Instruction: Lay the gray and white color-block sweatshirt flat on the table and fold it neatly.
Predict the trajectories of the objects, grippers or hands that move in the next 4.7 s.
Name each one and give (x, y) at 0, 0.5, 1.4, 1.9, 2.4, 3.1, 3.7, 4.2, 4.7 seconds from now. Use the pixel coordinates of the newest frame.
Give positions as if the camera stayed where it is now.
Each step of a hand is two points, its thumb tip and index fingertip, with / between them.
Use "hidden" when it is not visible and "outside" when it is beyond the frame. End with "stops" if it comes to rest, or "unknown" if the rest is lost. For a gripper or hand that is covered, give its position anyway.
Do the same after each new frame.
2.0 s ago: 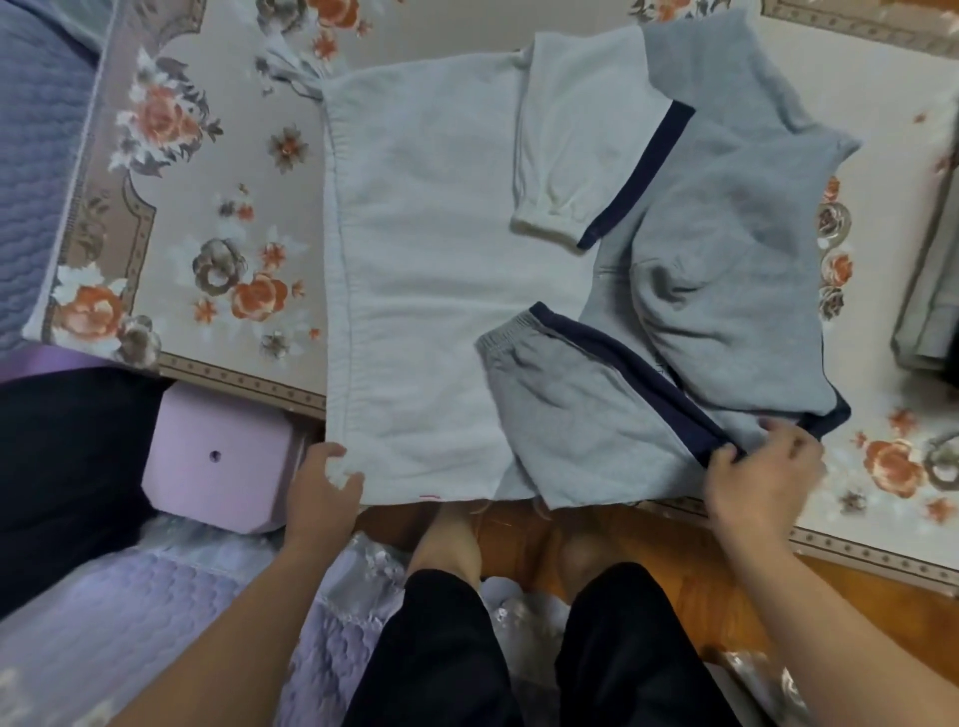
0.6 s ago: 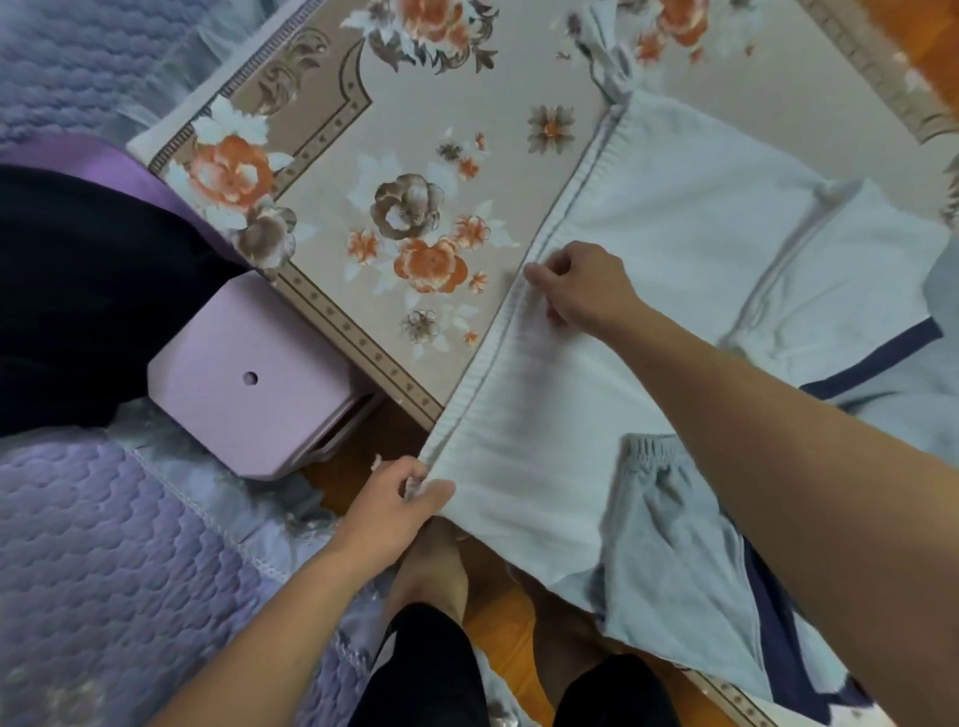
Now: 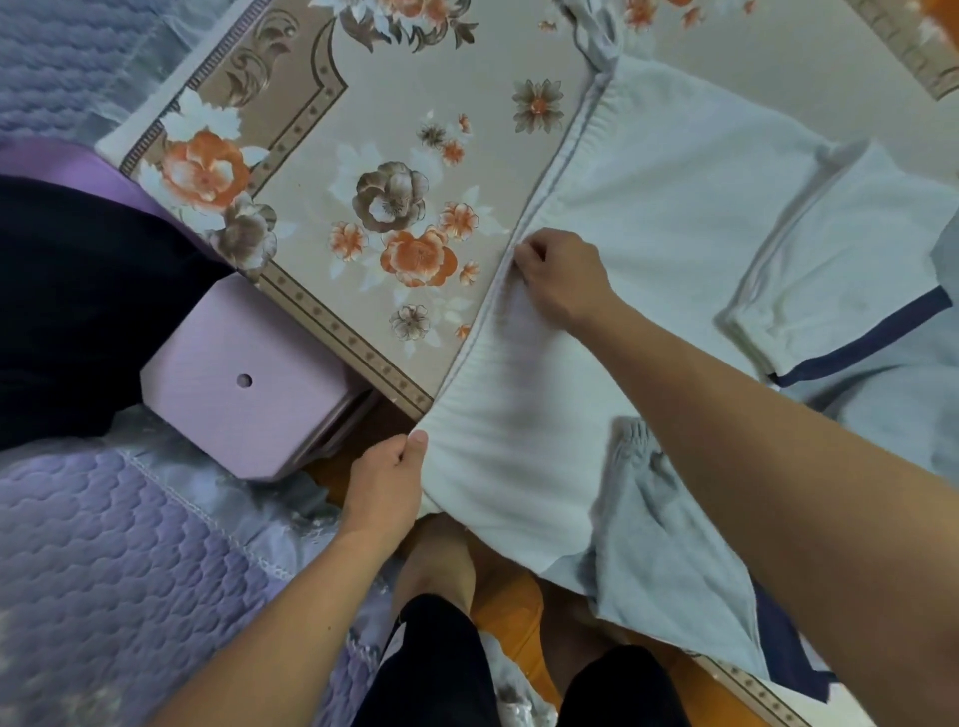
gray and white color-block sweatshirt: (719, 402) (697, 377) (728, 394) (787, 433) (807, 364) (787, 361) (775, 344) (716, 360) (779, 384)
left hand: (416, 429)/(416, 475) (419, 444)/(409, 474) (450, 528)/(444, 513) (453, 553)/(446, 508) (567, 308)/(528, 278) (569, 417)/(567, 364) (556, 333)/(542, 305) (721, 131)/(737, 80) (572, 210)/(614, 196)
right hand: (527, 247)/(527, 274) (601, 82)/(604, 79) (798, 652)/(792, 651) (866, 699)/(854, 685) outside (853, 447)/(883, 403) (838, 393)/(837, 375) (928, 226)/(957, 187) outside

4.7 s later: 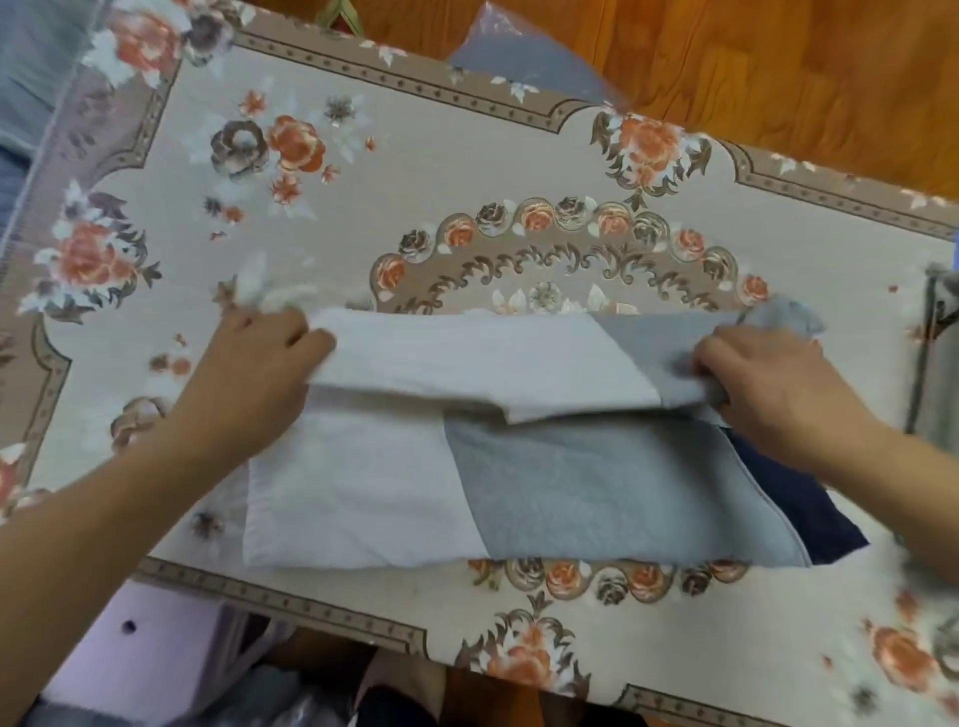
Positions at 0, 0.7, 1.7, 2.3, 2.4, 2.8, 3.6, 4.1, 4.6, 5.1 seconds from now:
gray and white color-block sweatshirt: (532, 427) (539, 437) (587, 438) (577, 445) (575, 448) (574, 452) (527, 451) (514, 459) (524, 457) (527, 457)
left hand: (269, 379)/(298, 351) (375, 412)/(373, 388) (300, 436)/(259, 380) (222, 435)/(216, 447) (266, 444)/(268, 444) (285, 505)/(293, 526) (222, 464)/(238, 449) (206, 430)/(225, 403) (287, 426)/(298, 411) (280, 416)/(273, 452)
right hand: (736, 395)/(719, 370) (706, 393)/(692, 378) (482, 424)/(495, 368) (477, 424)/(492, 366) (477, 423)/(491, 366) (477, 420)/(490, 369) (348, 441)/(308, 412) (312, 424)/(321, 424) (338, 420)/(321, 399) (298, 483)/(301, 416)

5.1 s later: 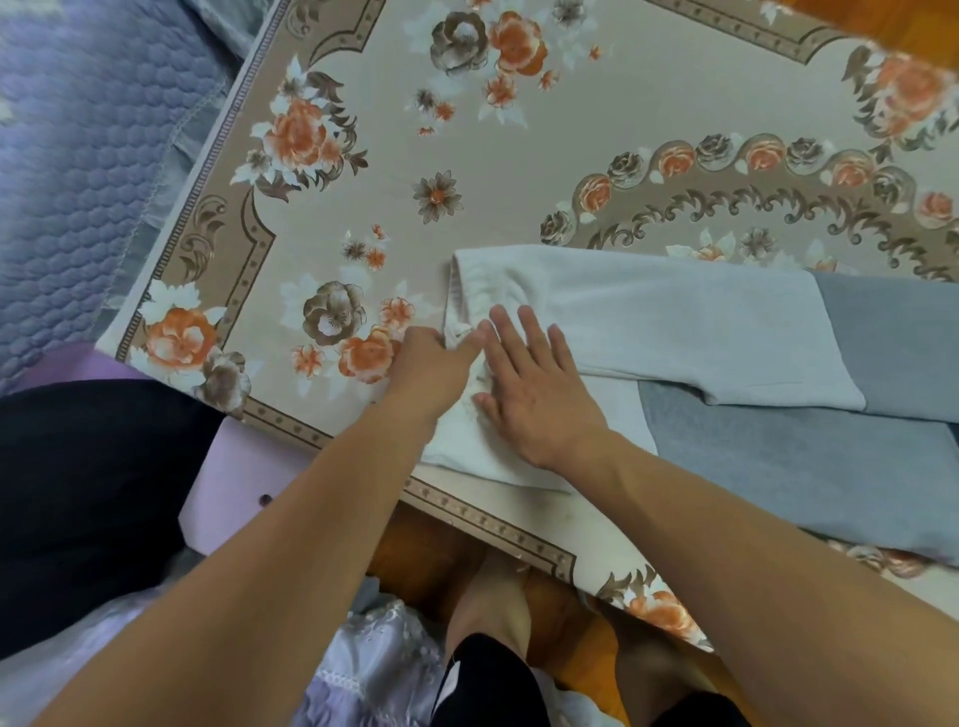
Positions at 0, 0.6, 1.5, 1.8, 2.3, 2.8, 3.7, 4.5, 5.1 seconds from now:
gray and white color-block sweatshirt: (742, 402) (715, 396) outside outside (923, 424) (855, 414) outside outside outside
left hand: (486, 318)/(458, 356) (498, 313)/(447, 309) outside (935, 461)/(918, 401) (898, 496)/(879, 427) (758, 395)/(698, 355) outside outside outside
right hand: (483, 389)/(490, 325) (782, 400)/(822, 359) outside outside outside outside outside outside outside

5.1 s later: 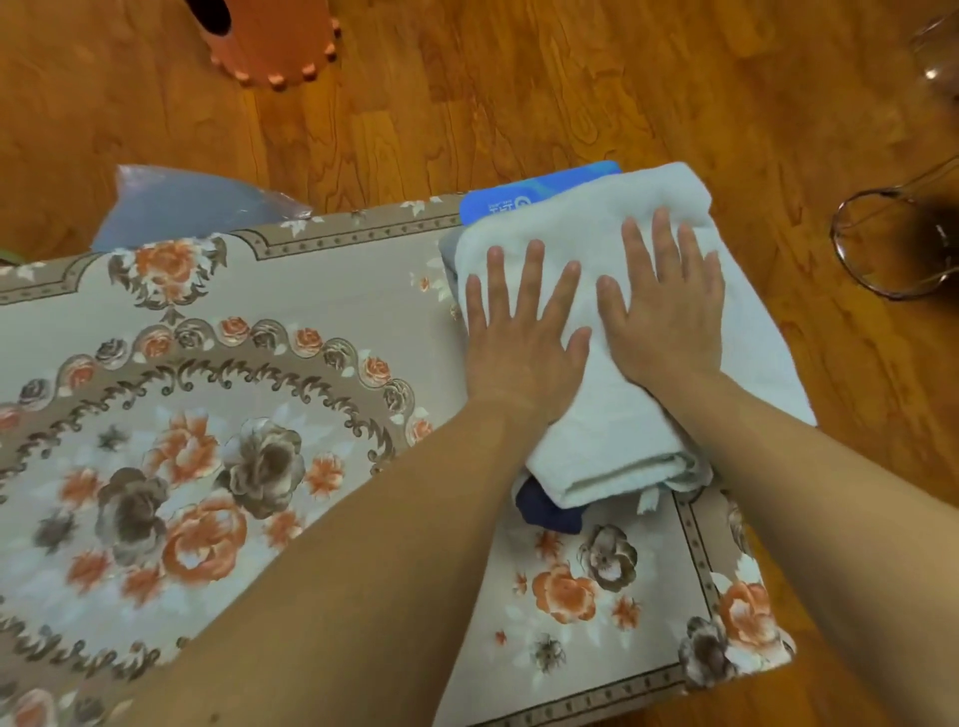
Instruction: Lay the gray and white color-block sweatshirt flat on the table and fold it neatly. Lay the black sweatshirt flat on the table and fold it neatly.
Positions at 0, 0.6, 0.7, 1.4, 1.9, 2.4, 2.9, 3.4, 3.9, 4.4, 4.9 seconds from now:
black hooded sweatshirt: outside outside outside outside outside outside outside (29, 637) outside (132, 588) (168, 609)
left hand: (581, 328)/(565, 265) outside outside outside outside unknown
right hand: (608, 283)/(634, 231) (68, 664)/(49, 644) outside outside outside unknown

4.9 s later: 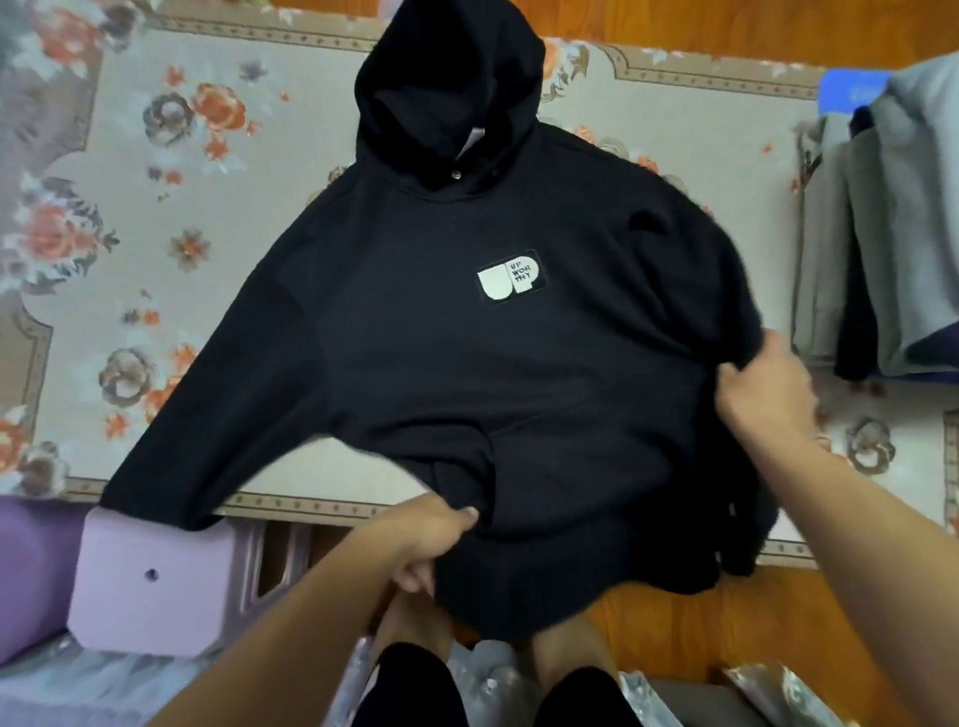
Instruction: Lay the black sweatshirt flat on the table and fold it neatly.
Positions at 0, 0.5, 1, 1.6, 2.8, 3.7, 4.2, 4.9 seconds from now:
black hooded sweatshirt: (517, 352) (502, 357) (446, 344) (454, 349) (466, 351) (356, 311) (360, 315) (398, 322)
left hand: (468, 507)/(447, 529) (200, 377)/(182, 384) (216, 211)/(179, 168) (387, 117)/(364, 107) (89, 216)/(95, 200) (170, 507)/(121, 431) (490, 526)/(523, 478) (218, 463)/(223, 434)
right hand: (730, 371)/(757, 355) (465, 325)/(470, 268) (465, 212)/(482, 158) (580, 119)/(566, 78) (479, 279)/(489, 228) (678, 428)/(687, 407) (686, 409)/(696, 398) (588, 492)/(592, 431)

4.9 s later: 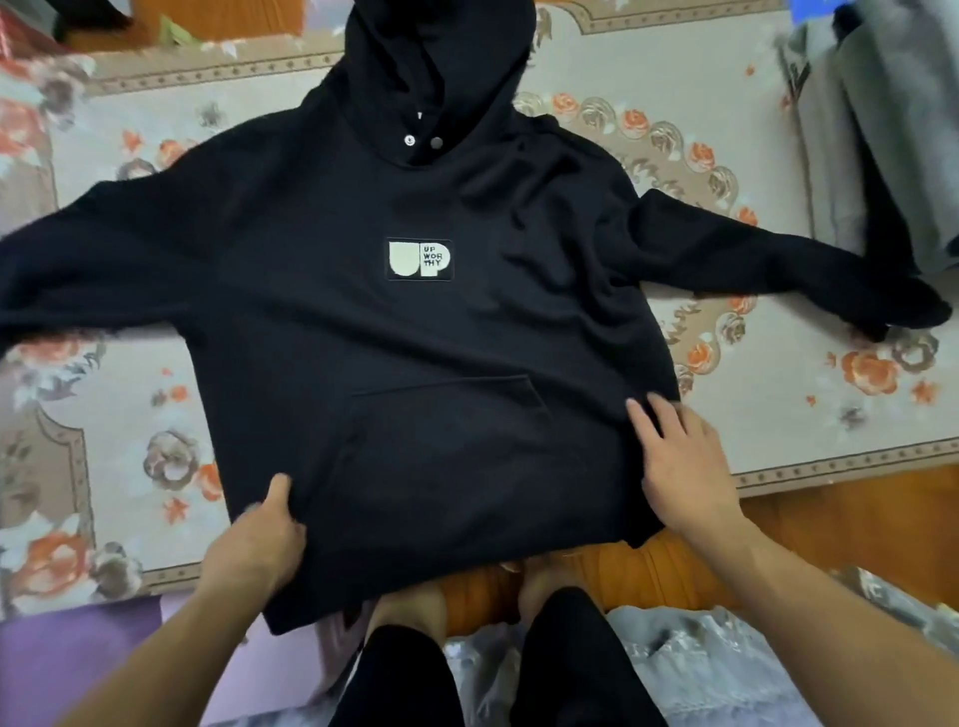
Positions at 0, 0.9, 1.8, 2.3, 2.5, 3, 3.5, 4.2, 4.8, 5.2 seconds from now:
black hooded sweatshirt: (427, 337) (521, 320) (488, 336) (454, 330) (454, 330) (460, 312) (443, 286) (454, 289) (461, 264) (456, 258)
left hand: (290, 522)/(285, 492) (632, 225)/(637, 212) (590, 202)/(576, 155) (397, 205)/(380, 161) (367, 143)/(357, 116) (387, 36)/(367, 14) outside (394, 53)/(380, 34) (391, 38)/(385, 8) (393, 35)/(389, 9)
right hand: (659, 457)/(647, 397) (892, 295)/(914, 312) (871, 170)/(913, 118) (608, 165)/(624, 127) (525, 71)/(540, 45) (490, 26)/outside outside (433, 29)/outside outside outside

